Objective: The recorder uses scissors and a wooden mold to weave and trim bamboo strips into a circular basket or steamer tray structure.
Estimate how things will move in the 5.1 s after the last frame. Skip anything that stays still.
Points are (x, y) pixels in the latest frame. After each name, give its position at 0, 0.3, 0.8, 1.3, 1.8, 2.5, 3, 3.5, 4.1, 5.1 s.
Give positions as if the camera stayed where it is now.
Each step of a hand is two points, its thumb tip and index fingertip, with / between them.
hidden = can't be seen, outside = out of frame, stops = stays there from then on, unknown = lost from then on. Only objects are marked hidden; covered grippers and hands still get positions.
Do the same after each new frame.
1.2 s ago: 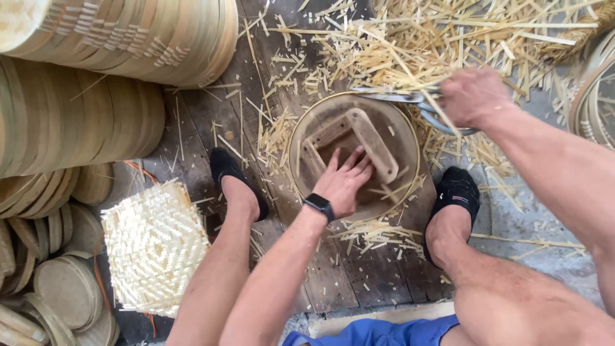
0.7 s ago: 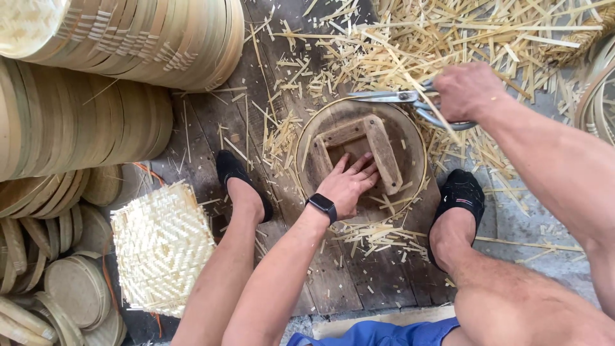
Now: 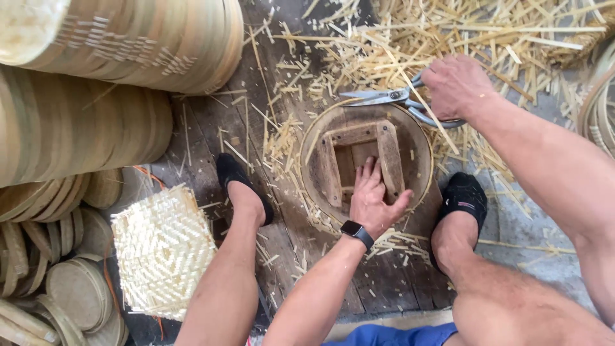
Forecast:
large metal scissors: (406, 97) (439, 87) (465, 78) stops
round wooden mold: (365, 163) (351, 166) (359, 173) (356, 173) (353, 173) (353, 172) (360, 154) (360, 149) (347, 122) (377, 128)
round woven bamboo tray: (365, 163) (351, 166) (358, 171) (355, 171) (351, 172) (350, 172) (356, 155) (357, 150) (321, 103) (273, 116)
left hand: (406, 192)/(384, 178) (380, 211)/(365, 192) (383, 110)/(377, 99) (395, 120)/(380, 114) (324, 121)/(320, 118) (292, 172)/(293, 175) (304, 182)/(302, 184) (311, 181)/(309, 184) (299, 159)/(282, 150) (180, 140)/(206, 136)
right hand: (433, 97)/(439, 81) (459, 95)/(477, 97) (431, 144)/(435, 140) (411, 151)/(413, 152) (408, 171)/(415, 169) (407, 170)/(411, 167) (412, 165)/(421, 155) (411, 164)/(415, 164) (344, 121)/(335, 119) (421, 130)/(393, 130)

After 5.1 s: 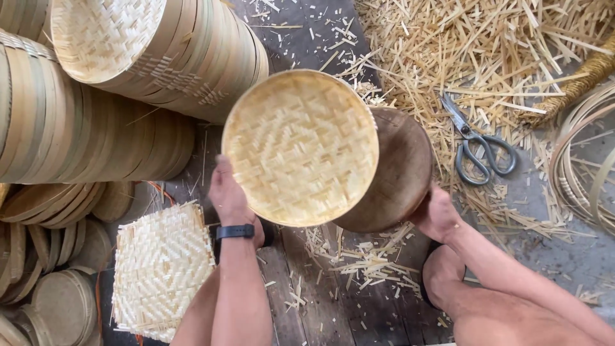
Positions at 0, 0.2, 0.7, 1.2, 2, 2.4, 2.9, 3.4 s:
round wooden mold: (384, 171) (409, 181) hidden hidden hidden hidden hidden (377, 167)
round woven bamboo tray: (300, 148) (339, 167) (371, 176) (372, 179) (377, 178) (378, 179) (372, 156) (267, 32)
left hand: (216, 157)/(236, 157) (262, 159)/(272, 162) (296, 156)/(297, 156) (306, 165)/(305, 149) (307, 153)/(306, 151) (305, 155)/(296, 148) (376, 237)/(385, 210) (236, 124)/(249, 112)
right hand: (427, 177)/(401, 174) (443, 185)/(417, 186) (431, 188)/(436, 180) (430, 192)/(433, 185) (433, 195)/(438, 183) (435, 197)/(437, 189) (437, 212)/(430, 216) (431, 209)/(430, 211)

